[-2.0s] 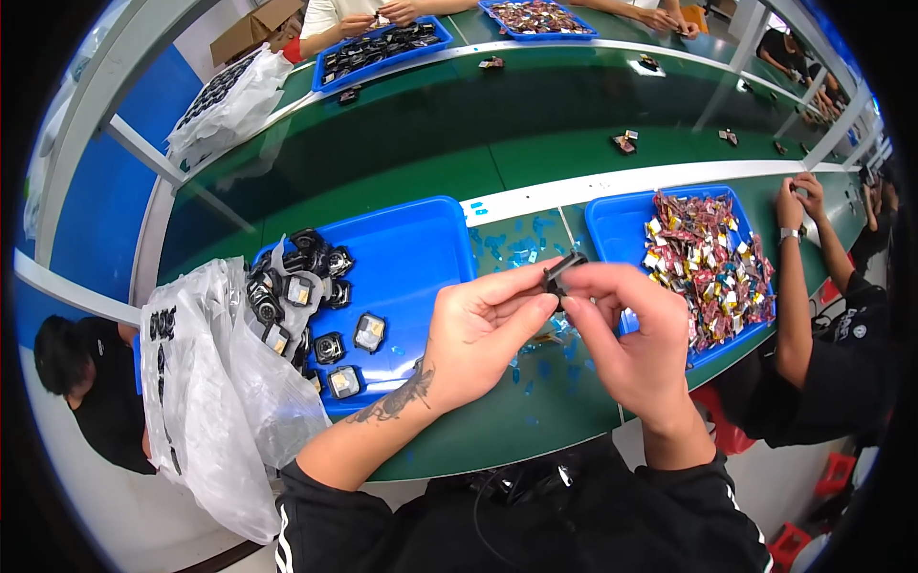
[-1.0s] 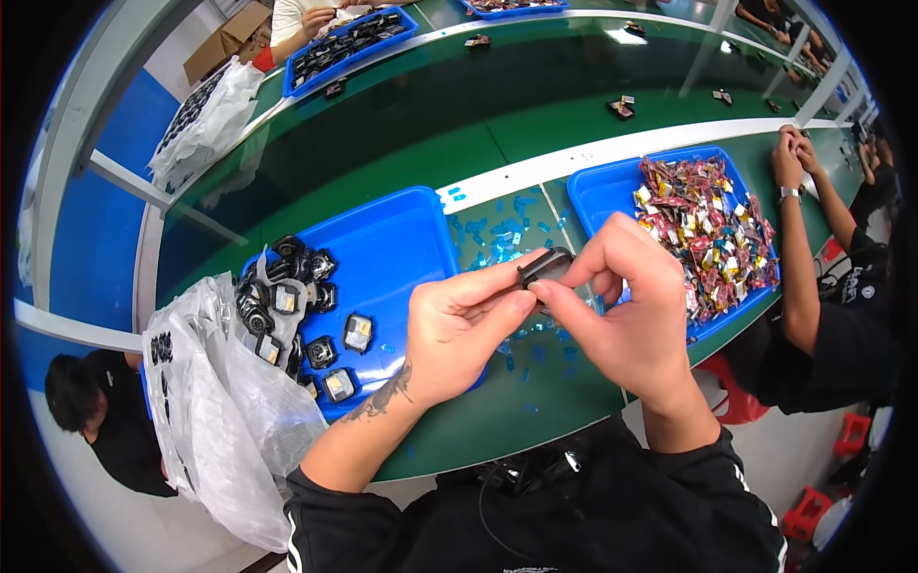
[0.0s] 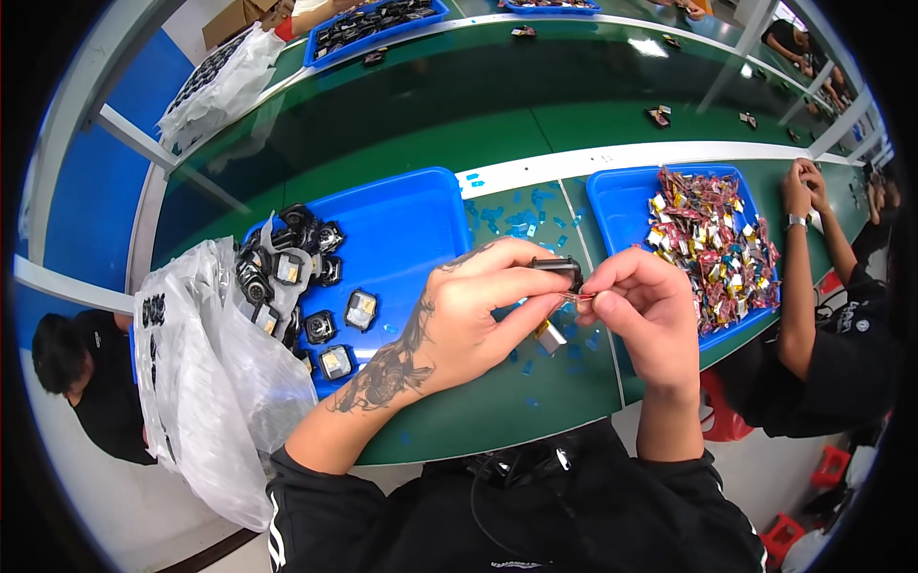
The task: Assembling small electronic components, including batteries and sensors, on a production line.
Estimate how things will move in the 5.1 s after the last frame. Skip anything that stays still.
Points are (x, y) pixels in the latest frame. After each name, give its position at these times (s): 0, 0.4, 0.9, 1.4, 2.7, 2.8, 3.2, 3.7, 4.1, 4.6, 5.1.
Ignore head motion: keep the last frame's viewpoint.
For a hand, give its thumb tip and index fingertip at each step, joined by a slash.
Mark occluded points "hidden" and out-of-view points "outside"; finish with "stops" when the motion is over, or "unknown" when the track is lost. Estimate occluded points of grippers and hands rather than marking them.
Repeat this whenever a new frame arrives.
black smartwatch case: (556, 269) (542, 285) (558, 266) (568, 269) (559, 128) stops
red circuit board with battery: (565, 312) (556, 311) (561, 295) (569, 299) (556, 121) stops
black smartwatch case: (360, 309) (360, 309) (360, 309) (360, 309) (474, 225) (506, 217) (540, 248) (550, 263) (530, 261) (539, 265) (509, 243)
red circuit board with battery: hidden hidden hidden hidden hidden (642, 256) (644, 248) (606, 283) (576, 291) (572, 291) (559, 281)
left hand: (545, 297)/(565, 278) (544, 307)/(545, 291) (549, 305)/(569, 259) (554, 298)/(573, 266) (474, 217)/(487, 202) (498, 211)/(512, 196) (539, 249)/(544, 214) (588, 297)/(594, 287) (570, 304)/(569, 292) (567, 306)/(569, 289) (559, 278)/(558, 271)
right hand: (593, 300)/(591, 282) (587, 288)/(587, 285) (581, 295)/(600, 268) (576, 290)/(600, 252) (645, 224)/(647, 214) (653, 263)/(658, 247) (647, 260)/(653, 252) (622, 284)/(612, 285) (583, 308)/(576, 296) (578, 286)/(585, 276) (599, 285)/(596, 272)

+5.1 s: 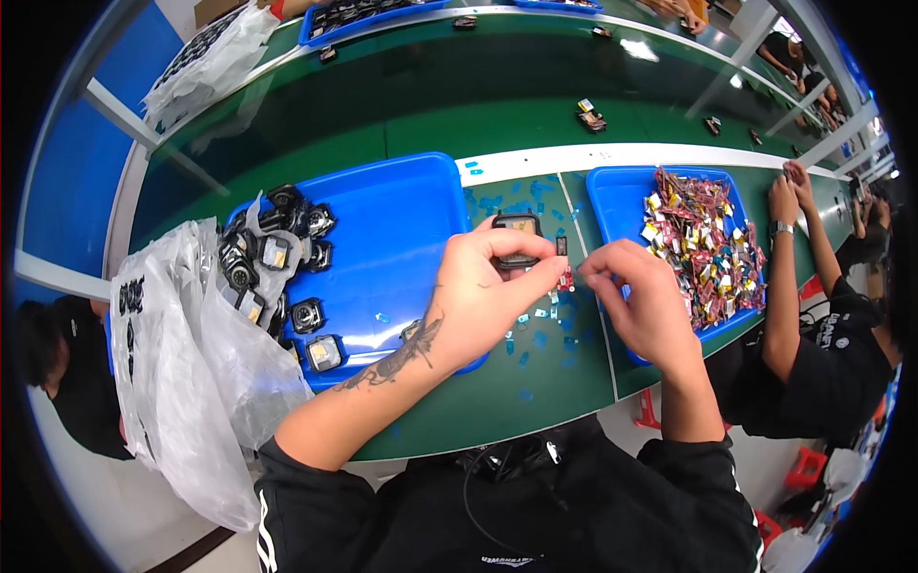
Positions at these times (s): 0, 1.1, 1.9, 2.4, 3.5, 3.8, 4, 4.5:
black smartwatch case: (516, 233) (549, 262) (575, 252) (583, 257) (582, 254) (575, 265) (580, 272) (586, 277)
red circuit board with battery: (562, 274) (581, 308) (572, 280) (580, 304) (602, 286) (604, 300) (610, 308) (603, 292)
left hand: (563, 270)/(559, 264) (571, 305)/(577, 303) (558, 282)/(568, 230) (560, 286)/(572, 236) (546, 282)/(586, 257) (559, 293)/(584, 271) (558, 311)/(573, 292) (568, 311)/(592, 263)
right hand: (596, 279)/(595, 266) (579, 299)/(577, 266) (577, 273)/(582, 259) (578, 277)/(582, 267) (590, 294)/(600, 262) (600, 298)/(600, 281) (608, 289)/(607, 285) (596, 298)/(618, 264)

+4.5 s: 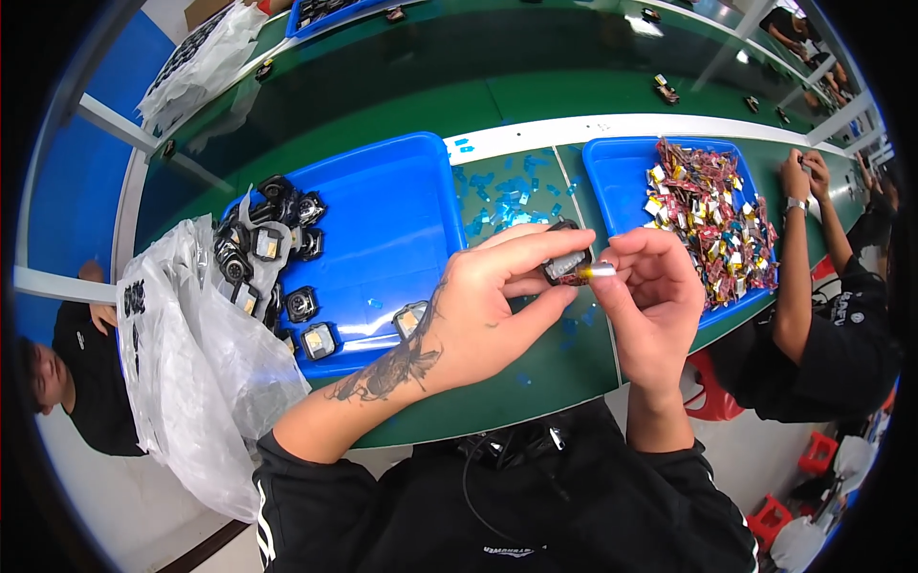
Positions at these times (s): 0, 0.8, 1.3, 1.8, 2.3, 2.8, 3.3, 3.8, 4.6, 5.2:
black smartwatch case: (567, 255) (543, 249) (508, 87) (570, 73) stops
red circuit board with battery: (588, 272) (553, 255) (503, 78) (566, 66) stops
black smartwatch case: (318, 341) (318, 341) (358, 310) (408, 272) (548, 233) (507, 209) (492, 194) (510, 213) (534, 250) (521, 235)
red circuit board with battery: hidden hidden hidden hidden hidden (730, 234) (733, 206) (734, 204) (582, 268) (569, 247)
left hand: (561, 292)/(586, 239) (553, 278)/(561, 193) (332, 324)/(313, 287) (406, 279)/(395, 258) (540, 228)/(553, 213) (504, 223)/(496, 176) (515, 237)/(533, 217) (532, 247)/(545, 232) (567, 298)/(569, 278) (558, 260)/(556, 261)
right hand: (592, 278)/(614, 240) (566, 267)/(588, 222) (520, 92)/(526, 78) (509, 128)/(508, 127) (574, 233)/(561, 231) (732, 237)/(736, 227) (738, 215)/(734, 211) (731, 205)/(732, 196) (594, 272)/(602, 267) (586, 269)/(579, 250)

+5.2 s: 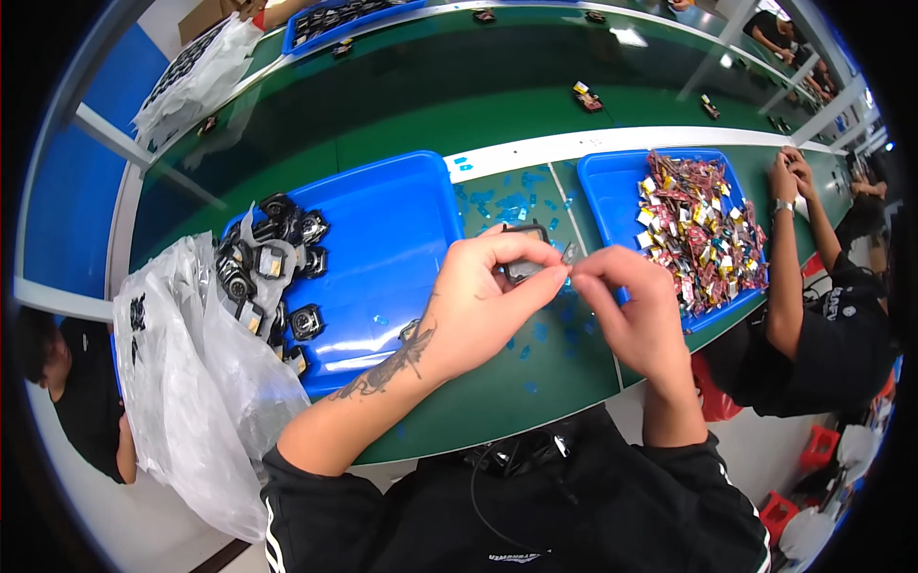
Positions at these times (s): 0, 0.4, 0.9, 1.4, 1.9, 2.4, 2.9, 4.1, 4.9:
black smartwatch case: (525, 249) (549, 264) (564, 244) (576, 249) (580, 250) (591, 258) (577, 254) (581, 274) (510, 111)
red circuit board with battery: (568, 259) (580, 286) (563, 269) (571, 284) (569, 295) (591, 300) (596, 297) (584, 281) (500, 109)
left hand: (559, 272)/(557, 274) (559, 292)/(564, 281) (545, 272)/(545, 197) (554, 281)/(565, 224) (549, 284)/(568, 225) (553, 276)/(570, 219) (555, 294)/(587, 260) (563, 297)/(587, 252) (261, 272)/(250, 248)
right hand: (584, 280)/(577, 262) (578, 285)/(572, 261) (568, 277)/(573, 260) (567, 278)/(574, 261) (571, 274)/(576, 262) (587, 279)/(612, 256) (598, 307)/(607, 287) (577, 284)/(605, 240) (509, 115)/(527, 105)

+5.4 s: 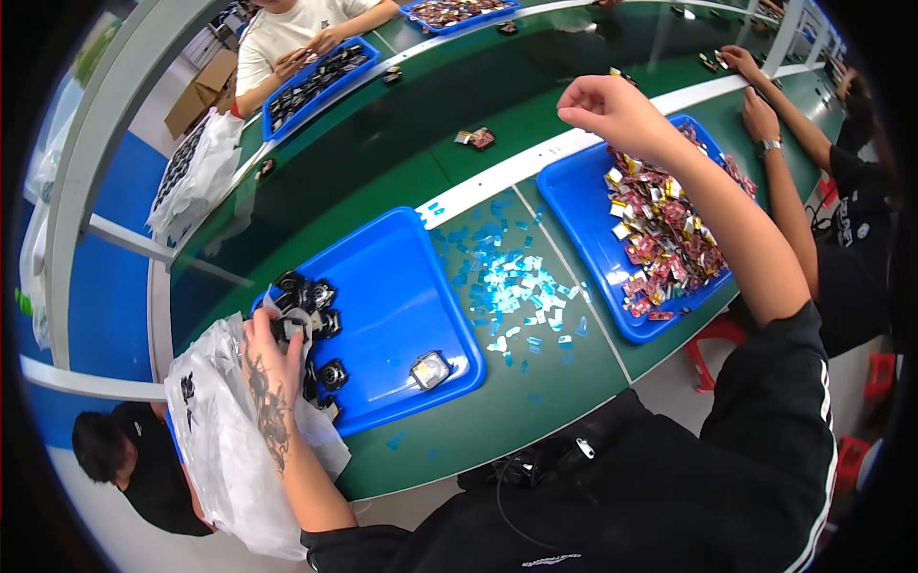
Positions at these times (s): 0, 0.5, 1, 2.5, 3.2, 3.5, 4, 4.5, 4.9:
black smartwatch case: (290, 329) (287, 342) (418, 295) (483, 287) (478, 306) (477, 301) (476, 284) (515, 276) (521, 280)
red circuit board with battery: hidden hidden (612, 302) (535, 300) (521, 299) (516, 298) (559, 305) (519, 308) (522, 330)
left hand: (291, 339)/(271, 318) (285, 346)/(270, 336) (423, 290)/(416, 270) (527, 321)/(524, 308) (514, 314)/(512, 305) (507, 312)/(508, 303) (478, 283)/(466, 258) (505, 309)/(502, 269) (508, 314)/(508, 273)
right hand: (563, 115)/(567, 114) (683, 321)/(678, 295) (645, 296)/(621, 284) (541, 295)/(545, 282) (567, 291)/(562, 280) (557, 297)/(542, 276) (560, 307)/(557, 290) (524, 302)/(525, 288) (523, 304)/(526, 292)

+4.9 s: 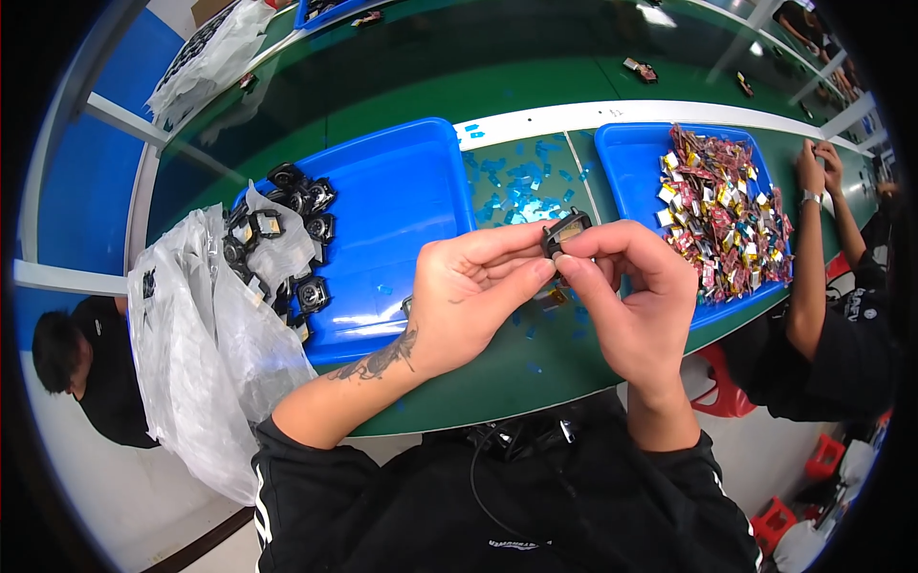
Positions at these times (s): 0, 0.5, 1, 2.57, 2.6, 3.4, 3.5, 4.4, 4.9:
black smartwatch case: (568, 233) (572, 250) (552, 214) (555, 282) (553, 283) (562, 242) (565, 243) (534, 78) (535, 75)
red circuit board with battery: (555, 291) (558, 302) (559, 267) (579, 275) (577, 276) (582, 261) (583, 261) (534, 68) (537, 68)
left hand: (544, 268)/(553, 222) (540, 285)/(554, 237) (525, 246)/(519, 191) (550, 309)/(550, 298) (548, 309)/(551, 295) (548, 286)/(563, 240) (550, 283)/(564, 238) (329, 303)/(318, 277) (330, 306)/(322, 271)
right hand: (564, 262)/(573, 249) (563, 267)/(581, 269) (571, 283)/(594, 241) (587, 295)/(589, 282) (586, 296)/(589, 282) (571, 279)/(609, 262) (570, 277)/(608, 252) (534, 82)/(547, 67) (619, 63)/(622, 54)

